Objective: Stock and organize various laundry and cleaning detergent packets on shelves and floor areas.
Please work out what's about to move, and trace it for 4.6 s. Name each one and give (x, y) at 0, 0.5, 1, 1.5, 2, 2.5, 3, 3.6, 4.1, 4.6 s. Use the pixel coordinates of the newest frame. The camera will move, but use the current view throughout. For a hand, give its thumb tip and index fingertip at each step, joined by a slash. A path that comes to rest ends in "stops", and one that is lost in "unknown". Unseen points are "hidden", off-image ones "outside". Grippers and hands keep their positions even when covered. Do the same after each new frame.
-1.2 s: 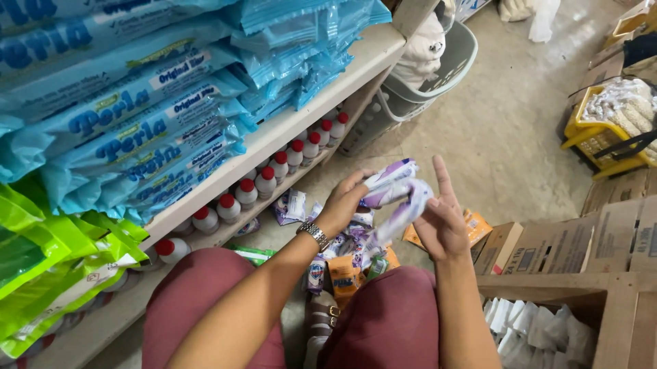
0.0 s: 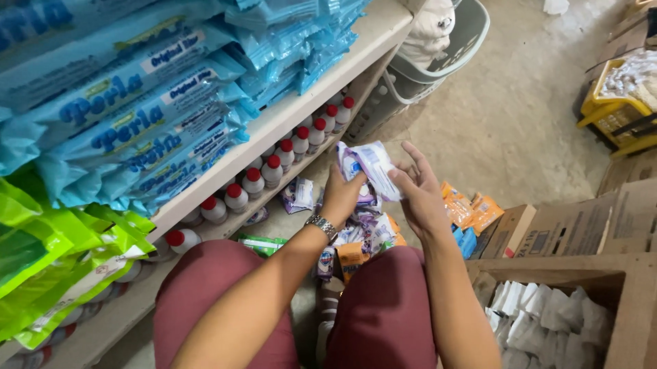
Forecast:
purple and white Safeguard soap packet strip: (370, 168) (358, 164) (355, 160) (355, 154) (375, 159) (370, 165) (421, 192) (389, 175) (389, 172) (396, 173)
left hand: (369, 173)/(351, 164) (351, 161)/(351, 149) (341, 149)/(350, 149) (343, 147)/(359, 146) (363, 156)/(339, 131) (354, 150)/(358, 138) (400, 223)/(394, 161) (388, 203)/(383, 152) (394, 194)/(377, 156) (405, 206)/(372, 149)
right hand: (391, 173)/(403, 143) (378, 168)/(379, 144) (357, 193)/(365, 149) (369, 177)/(382, 139) (397, 158)/(374, 145) (357, 207)/(391, 139) (485, 164)/(471, 156) (421, 171)/(409, 159) (404, 175)/(409, 152) (416, 165)/(417, 142)

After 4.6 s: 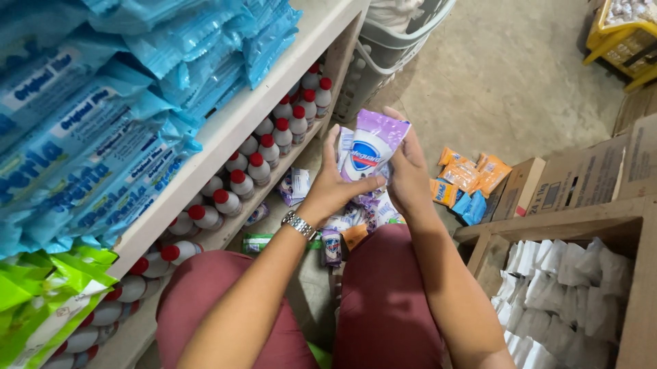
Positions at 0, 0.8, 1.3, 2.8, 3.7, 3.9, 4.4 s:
purple and white Safeguard soap packet strip: (370, 149) (350, 145) (348, 146) (339, 20) (315, 20) stops
left hand: (382, 183)/(342, 127) (363, 167)/(350, 138) (358, 159)/(345, 130) (323, 137)/(309, 99) (319, 140)/(309, 110) (316, 142)/(306, 115) (345, 172)/(343, 145)
right hand: (388, 137)/(387, 111) (371, 143)/(368, 120) (370, 143)/(367, 123) (316, 43)/outside (323, 55)/outside (357, 123)/(367, 68) (347, 243)/(345, 224)

